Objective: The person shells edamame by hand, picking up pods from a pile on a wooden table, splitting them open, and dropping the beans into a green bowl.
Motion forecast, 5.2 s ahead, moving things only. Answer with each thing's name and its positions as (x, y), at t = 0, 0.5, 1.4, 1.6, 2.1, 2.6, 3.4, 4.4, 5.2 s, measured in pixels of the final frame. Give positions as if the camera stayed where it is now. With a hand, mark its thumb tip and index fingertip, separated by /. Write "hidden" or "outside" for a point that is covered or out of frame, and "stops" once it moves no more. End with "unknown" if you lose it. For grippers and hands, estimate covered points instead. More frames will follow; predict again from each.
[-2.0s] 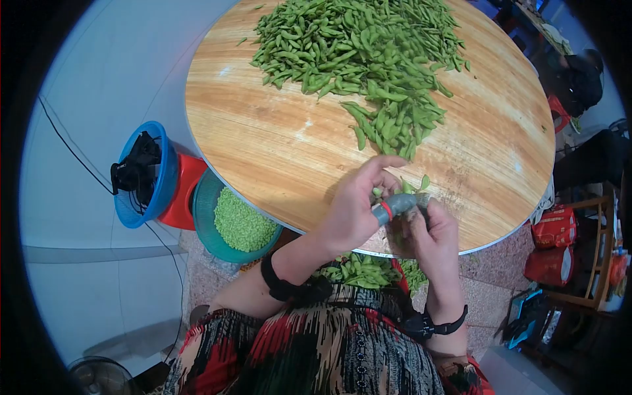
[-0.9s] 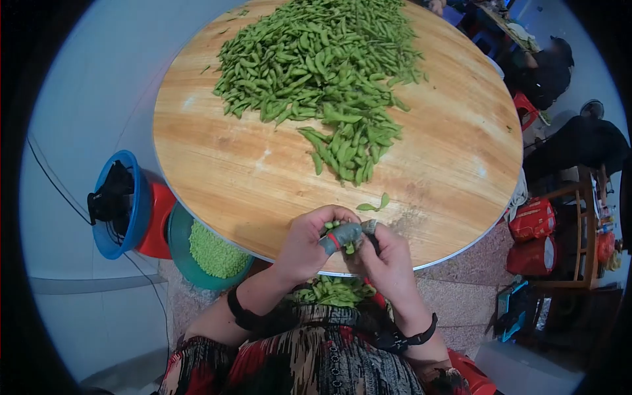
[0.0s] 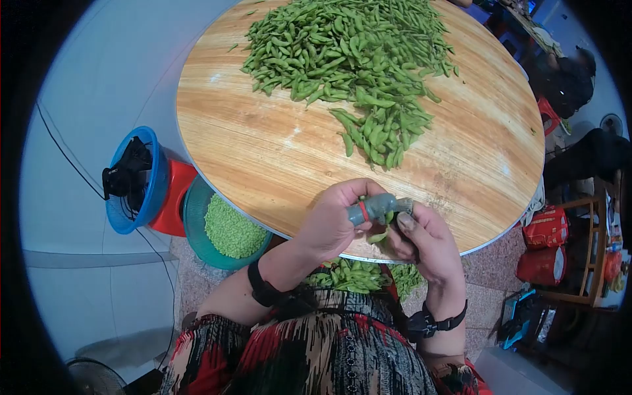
green edamame pod: hidden hidden hidden hidden hidden (390, 197) (389, 210) (378, 200) hidden
left hand: (383, 204)/(386, 203) (389, 205)/(388, 204) (378, 202)/(384, 212) (389, 209)/(387, 206) (379, 211)/(389, 206) (383, 220)/(386, 216) (382, 204)/(388, 197) (385, 212)/(387, 201) (377, 204)/(385, 193)
right hand: (396, 217)/(390, 227) (396, 216)/(392, 229) (395, 222)/(380, 228) (392, 214)/(383, 222) (409, 142)/(420, 140) (422, 182)/(430, 179) (397, 214)/(389, 229) (398, 214)/(392, 219) (388, 216)/(393, 218)

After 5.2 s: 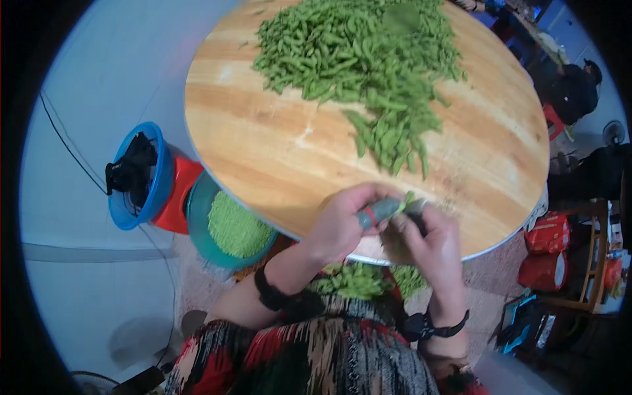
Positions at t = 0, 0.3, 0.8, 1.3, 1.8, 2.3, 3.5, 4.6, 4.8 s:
green edamame pod: (406, 201) (397, 212) (415, 201) hidden hidden hidden hidden hidden hidden
green edamame pod: hidden hidden hidden hidden (417, 205) (427, 187) (410, 197) (428, 206) (415, 224)
handful of shelled beans: (370, 208) (368, 210) (371, 208) (373, 207) (376, 206) (382, 205) (395, 198) hidden hidden
left hand: (390, 206)/(398, 195) (396, 217)/(402, 208) (402, 216)/(403, 209) (399, 199)/(400, 195) (389, 186)/(394, 186) (408, 206)/(412, 200) (423, 213)/(421, 204) (428, 202)/(430, 183) (411, 208)/(414, 200)
right hand: (400, 218)/(405, 220) (400, 230)/(415, 226) (401, 224)/(396, 220) (402, 211)/(409, 213) (419, 265)/(414, 258) (434, 200)/(437, 201) (424, 208)/(418, 215) (452, 182)/(447, 188) (436, 199)/(431, 203)

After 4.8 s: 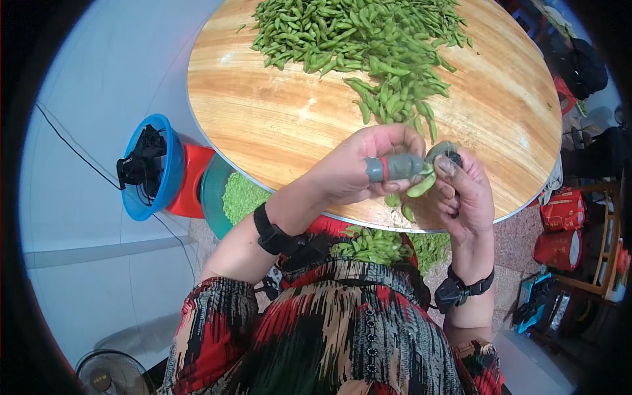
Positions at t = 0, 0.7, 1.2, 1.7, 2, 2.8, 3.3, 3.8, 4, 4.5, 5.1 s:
green edamame pod: hidden hidden (415, 149) (411, 202) (410, 209) hidden hidden hidden hidden hidden hidden
green edamame pod: hidden hidden hidden hidden hidden hidden hidden (423, 110) (430, 121) (415, 183) (410, 190)
handful of shelled beans: hidden hidden hidden (395, 172) (400, 171) (377, 164) (363, 160) hidden hidden hidden hidden
left hand: (416, 167)/(419, 159) (410, 181)/(416, 160) (407, 175)/(414, 160) (418, 184)/(417, 174) (419, 183)/(422, 171) (416, 209)/(430, 191) (378, 172)/(385, 158) (238, 215)/(237, 206) (275, 218)/(283, 200) (407, 172)/(416, 169) (418, 184)/(420, 182)
right hand: (442, 159)/(438, 164) (425, 163)/(427, 160) (437, 171)/(425, 193) (423, 186)/(417, 192) (436, 186)/(428, 187) (428, 170)/(424, 163) (422, 151)/(425, 150) (422, 138)/(430, 133) (430, 140)/(438, 138) (433, 189)/(420, 207) (424, 186)/(415, 199)

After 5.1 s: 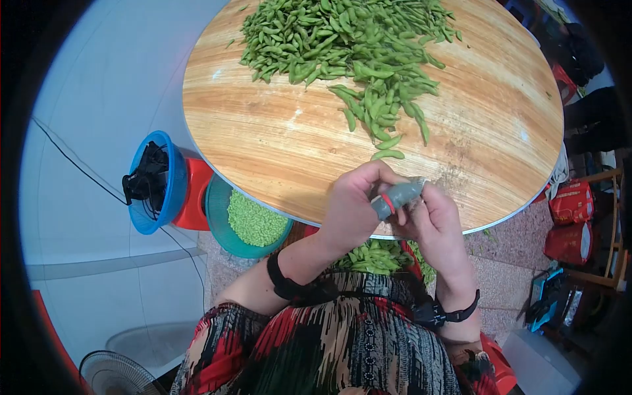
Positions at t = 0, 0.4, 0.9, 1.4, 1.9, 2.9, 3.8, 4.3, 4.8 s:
green edamame pod: (393, 197) (390, 202) (397, 211) hidden hidden hidden hidden hidden hidden
green edamame pod: (388, 154) (388, 154) (388, 154) (388, 154) (390, 178) (396, 175) (402, 196) hidden hidden
left hand: (402, 191)/(405, 188) (392, 188)/(393, 187) (393, 196)/(396, 197) (357, 185)/(370, 170) (375, 194)/(386, 176) (407, 194)/(404, 192) (393, 204)/(398, 131) (411, 208)/(417, 142) (397, 214)/(422, 195)
right hand: (410, 192)/(401, 206) (411, 199)/(401, 210) (408, 204)/(399, 213) (379, 191)/(382, 188) (400, 182)/(391, 186) (408, 200)/(399, 201) (408, 174)/(404, 166) (422, 183)/(426, 168) (416, 172)/(419, 168)

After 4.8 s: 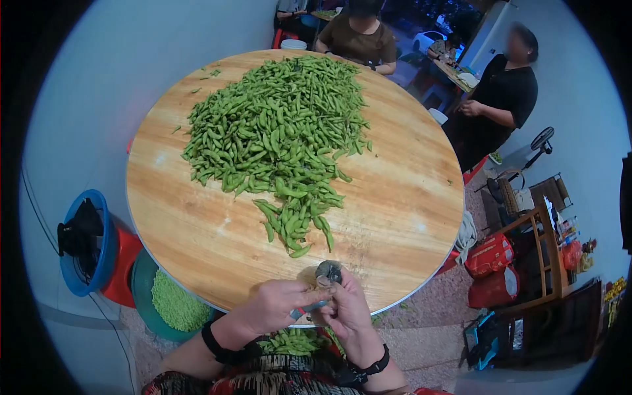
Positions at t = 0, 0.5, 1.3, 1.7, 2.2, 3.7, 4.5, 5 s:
green edamame pod: (328, 235) (328, 235) (328, 235) (319, 278) (316, 284) hidden hidden hidden
green edamame pod: (299, 252) (299, 252) (299, 252) (299, 252) (299, 252) (299, 252) (299, 260) (305, 288)
handful of shelled beans: hidden hidden (269, 272) (276, 274) (285, 277) hidden (255, 275) (264, 278)
left hand: (310, 307)/(328, 292) (308, 287)/(308, 279) (285, 276)/(294, 267) (307, 285)/(315, 269) (307, 279)/(307, 281) (292, 304)/(307, 270) (275, 274)/(276, 264) (301, 298)/(306, 277)
right hand: (322, 277)/(324, 273) (319, 273)/(320, 268) (325, 289)/(329, 281) (324, 281)/(328, 280) (322, 290)/(316, 301) (305, 283)/(308, 271) (308, 263)/(312, 253) (305, 281)/(305, 284)

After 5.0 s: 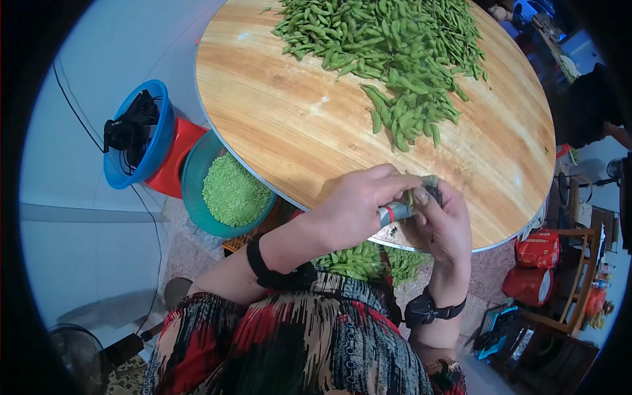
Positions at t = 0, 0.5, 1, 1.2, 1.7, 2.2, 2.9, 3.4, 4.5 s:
green edamame pod: (409, 198) (407, 198) (403, 185) hidden hidden hidden hidden hidden hidden
handful of shelled beans: (365, 173) (375, 180) (384, 187) (384, 183) (383, 188) (379, 187) (378, 173) (377, 163) hidden
left hand: (404, 209)/(420, 184) (406, 186)/(407, 185) (410, 203)/(413, 195) (406, 197)/(415, 180) (394, 196)/(410, 149) (394, 200)/(410, 159) (368, 157)/(373, 144) (394, 187)/(405, 168) (414, 183)/(417, 179)
right hand: (417, 189)/(412, 193) (424, 205)/(409, 221) (415, 203)/(405, 201) (423, 195)/(413, 195) (420, 180)/(423, 164) (413, 184)/(416, 169) (407, 164)/(418, 161) (415, 189)/(407, 195) (418, 197)/(405, 205)

